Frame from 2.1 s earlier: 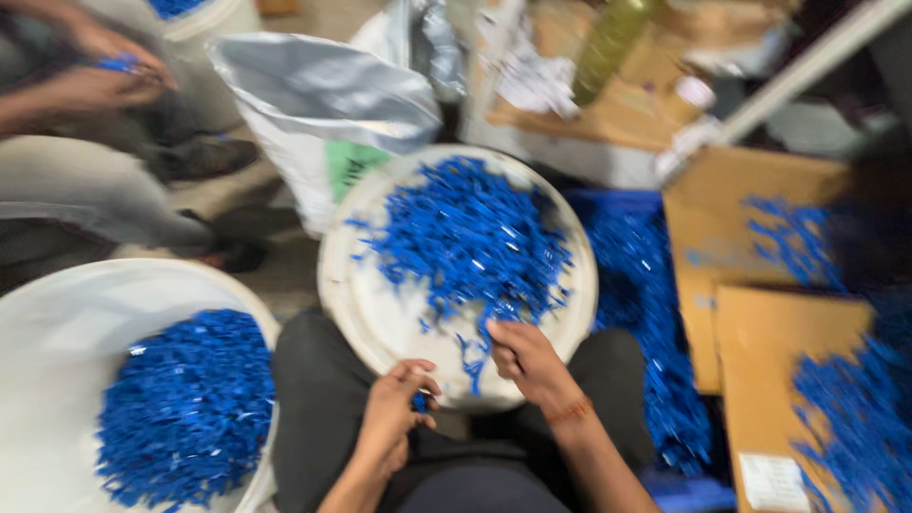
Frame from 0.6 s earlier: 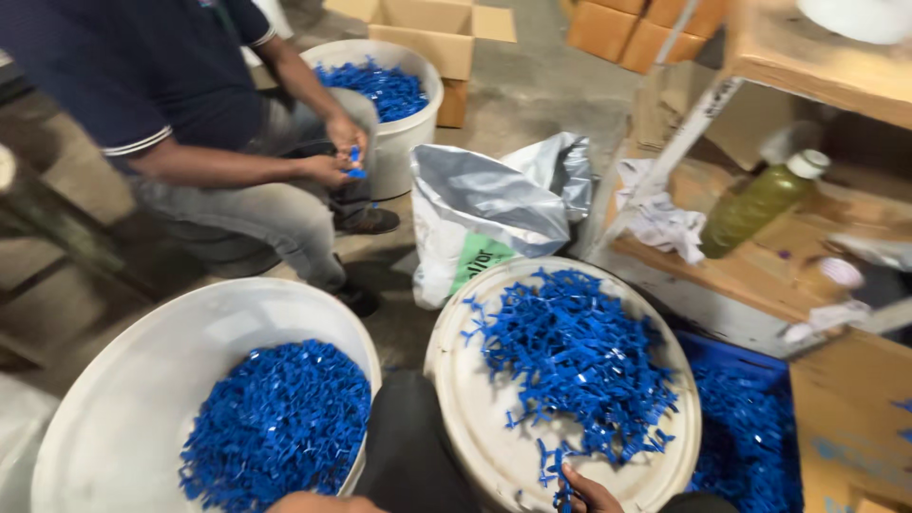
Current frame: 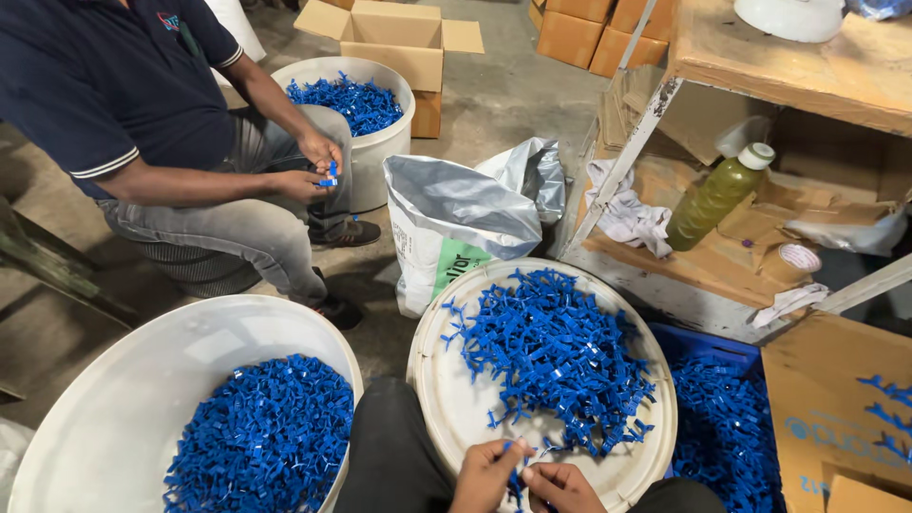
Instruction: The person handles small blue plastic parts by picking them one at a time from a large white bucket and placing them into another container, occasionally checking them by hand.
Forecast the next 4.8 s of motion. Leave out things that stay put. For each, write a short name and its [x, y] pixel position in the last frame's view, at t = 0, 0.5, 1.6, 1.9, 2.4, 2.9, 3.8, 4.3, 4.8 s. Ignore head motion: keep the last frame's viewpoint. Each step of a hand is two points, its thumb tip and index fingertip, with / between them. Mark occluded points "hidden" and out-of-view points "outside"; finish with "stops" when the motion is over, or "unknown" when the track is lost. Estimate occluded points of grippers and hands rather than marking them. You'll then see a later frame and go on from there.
bunch of small blue plastic parts: [509, 450] hidden [530, 492] [498, 485] [477, 482] [481, 473] [468, 405] [447, 302] [422, 178]
bunch of small blue plastic parts: hidden hidden [571, 491] [602, 498] hidden hidden hidden hidden hidden
left hand: [522, 444]/[531, 456] [539, 452]/[533, 449] [547, 494]/[540, 487] [515, 471]/[518, 487] [485, 455]/[500, 462] [503, 447]/[498, 454] [477, 397]/[476, 410] [384, 209]/[377, 214] [432, 197]/[418, 207]
right hand: [526, 480]/[528, 494] [525, 485]/[526, 486] [570, 456]/[562, 478] [607, 460]/[598, 479] [555, 461]/[568, 486] [543, 473]/[545, 482] unknown

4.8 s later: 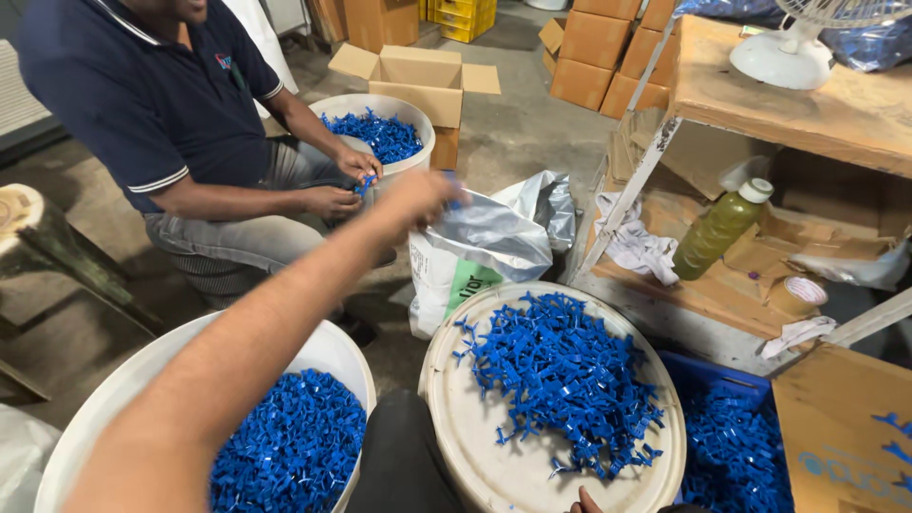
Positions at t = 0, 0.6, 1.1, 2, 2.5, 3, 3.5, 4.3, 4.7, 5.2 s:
bunch of small blue plastic parts: [450, 191] [319, 400] hidden hidden hidden hidden hidden hidden hidden hidden
bunch of small blue plastic parts: hidden outside outside outside outside [575, 500] [564, 496] [552, 498] [554, 482] [574, 473]
bunch of small blue plastic parts: hidden hidden hidden [537, 435] [521, 439] [508, 424] [510, 430] [510, 435] [513, 450] [532, 467]
left hand: [458, 208]/[445, 217] [316, 377]/[332, 376] [318, 418]/[292, 417] [544, 444]/[543, 432] [534, 435]/[528, 428] [515, 415]/[524, 421] [525, 429]/[526, 436] [515, 439]/[530, 444] [534, 444]/[535, 456] [546, 465]/[542, 465]
right hand: [556, 482]/[553, 498] [574, 481]/[569, 501] [564, 474]/[562, 504] [590, 480]/[584, 501] [587, 479]/[578, 496] [572, 461]/[561, 470] [548, 463]/[546, 474] [545, 462]/[532, 483] [528, 471]/[529, 481] [552, 458]/[548, 453]

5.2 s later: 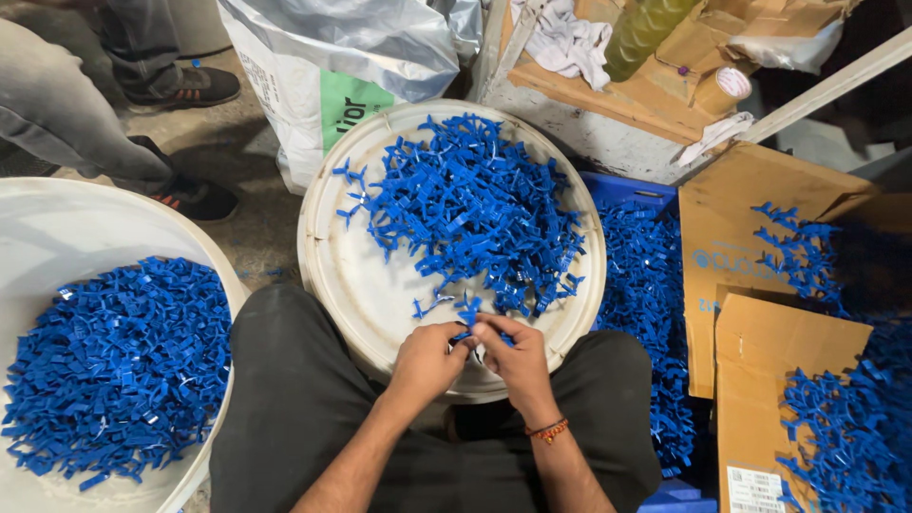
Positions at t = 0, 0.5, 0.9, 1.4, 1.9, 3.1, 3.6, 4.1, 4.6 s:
bunch of small blue plastic parts: [504, 339] [509, 339] [504, 350] [501, 359] [485, 355] [501, 348] [491, 358] [483, 370] [510, 346]
bunch of small blue plastic parts: [456, 342] [454, 335] [455, 340] [478, 338] [437, 326] [404, 319] [426, 321] [445, 337] [448, 339]
left hand: [473, 337]/[467, 337] [473, 345]/[454, 318] [481, 335]/[472, 332] [485, 339]/[485, 331] [455, 320]/[451, 325] [425, 300]/[430, 310] [456, 309]/[452, 322] [468, 333]/[456, 331] [464, 323]/[455, 339]
right hand: [479, 328]/[474, 323] [482, 328]/[475, 334] [492, 318]/[488, 328] [507, 319]/[495, 325] [461, 351]/[462, 348] [476, 341]/[488, 344] [462, 354]/[468, 355] [461, 366]/[467, 367] [499, 321]/[484, 328]

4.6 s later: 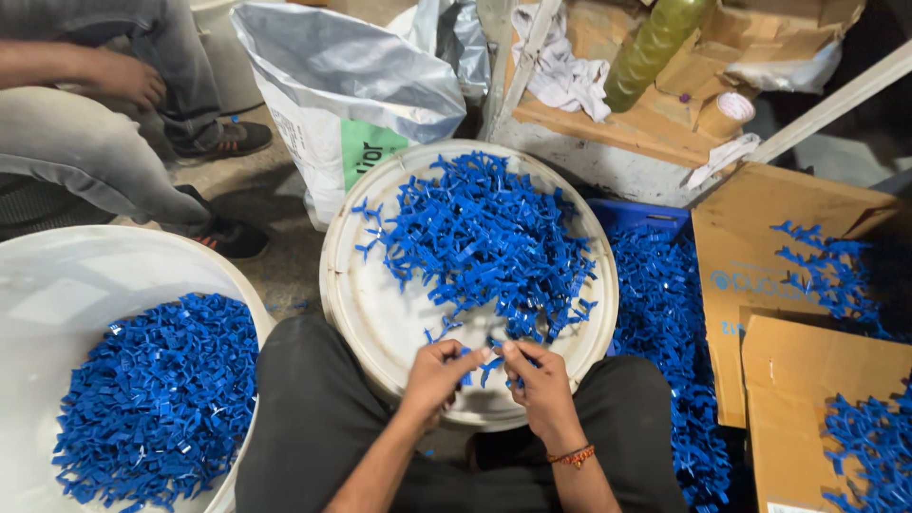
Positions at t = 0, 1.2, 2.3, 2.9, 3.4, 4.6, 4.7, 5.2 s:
bunch of small blue plastic parts: [522, 370] [516, 379] [531, 386] [518, 376] [507, 390] hidden hidden hidden
bunch of small blue plastic parts: [462, 365] [218, 359] hidden hidden hidden hidden hidden hidden
bunch of small blue plastic parts: hidden hidden hidden [464, 344] [464, 341] [448, 360] [453, 361] [451, 367]
left hand: [477, 349]/[468, 365] [196, 324]/[224, 333] [467, 345]/[460, 338] [482, 338]/[468, 345] [467, 337]/[472, 328] [456, 328]/[457, 342] [460, 329]/[460, 349] [460, 335]/[458, 348]
right hand: [510, 346]/[496, 354] [522, 354]/[517, 365] [531, 338]/[527, 366] [497, 359]/[495, 371] [504, 363]/[500, 380] [512, 338]/[521, 331] [514, 339]/[520, 338] [511, 341]/[514, 318]

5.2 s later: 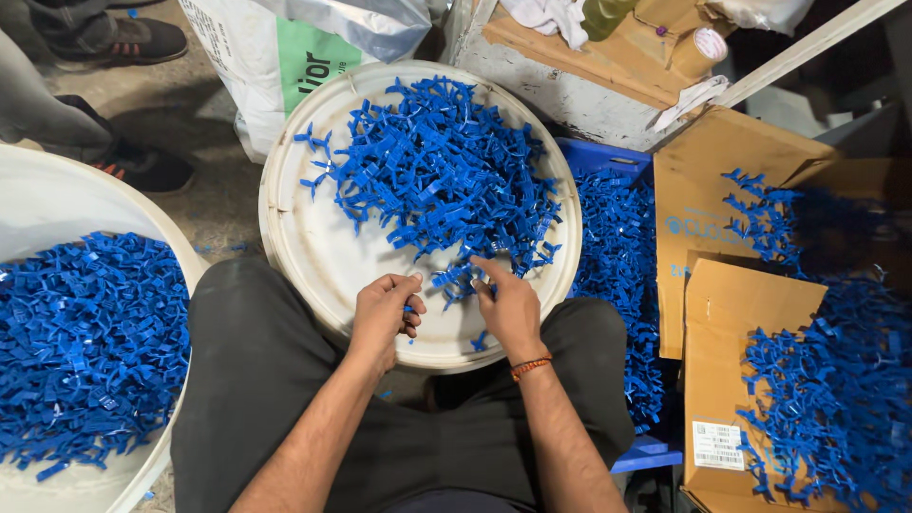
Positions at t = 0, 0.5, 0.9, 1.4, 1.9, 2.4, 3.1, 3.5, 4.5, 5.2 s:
bunch of small blue plastic parts: [408, 312] [399, 305] [402, 281] [335, 258] [361, 267] [415, 285] [442, 306] [403, 301] [405, 316] [393, 297]
left hand: [417, 276]/[415, 291] [407, 268]/[410, 283] [419, 268]/[422, 279] [339, 240]/[356, 251] [366, 250]/[378, 267] [423, 277]/[410, 287] [450, 313]/[448, 302] [419, 270]/[425, 291] [426, 278]/[417, 292] [418, 293]/[412, 297]
right hand: [472, 282]/[476, 258] [473, 275]/[477, 265] [433, 304]/[436, 291] [422, 314]/[426, 310] [435, 304]/[433, 288] [441, 298]/[438, 305] [459, 292]/[459, 289] [473, 286]/[468, 297] [495, 277]/[497, 275] [453, 311]/[448, 298]

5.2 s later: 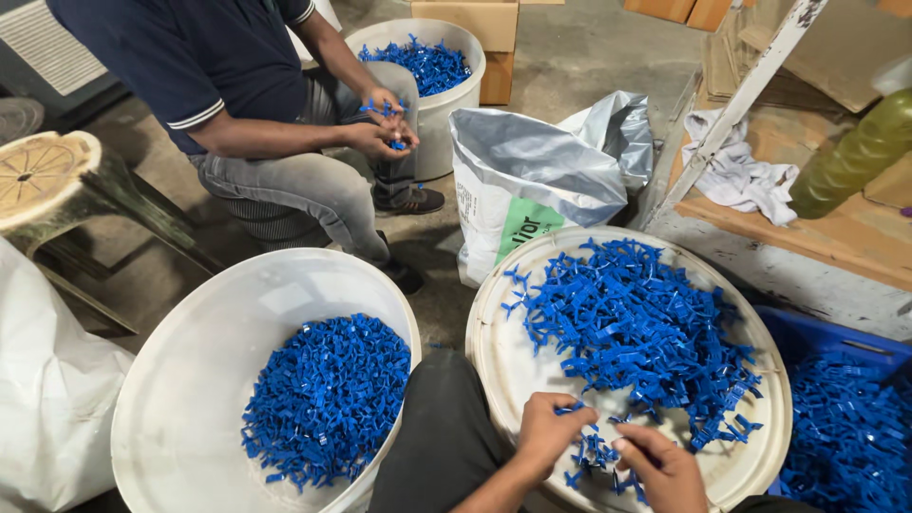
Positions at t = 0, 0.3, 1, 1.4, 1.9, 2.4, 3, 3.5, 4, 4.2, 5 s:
bunch of small blue plastic parts: [569, 412] [603, 420] [596, 428] [581, 406] [572, 419] [582, 421] [584, 413] [556, 408] [600, 440] [590, 434] [559, 399]
left hand: [592, 414]/[585, 418] [618, 404]/[622, 406] [618, 437]/[612, 447] [588, 394]/[590, 401] [583, 393]/[588, 403] [593, 401]/[593, 400] [612, 416]/[604, 413] [584, 415]/[575, 414] [618, 445]/[607, 439] [613, 446]/[600, 442] [575, 390]/[570, 390]
right hand: [621, 447]/[618, 432] [650, 399]/[650, 387] [648, 435]/[646, 423] [654, 431]/[653, 414] [638, 446]/[648, 423] [661, 430]/[664, 421] [619, 442]/[611, 433] [622, 449]/[610, 446] [644, 428]/[632, 422] [634, 429]/[623, 427] [628, 428]/[635, 413]

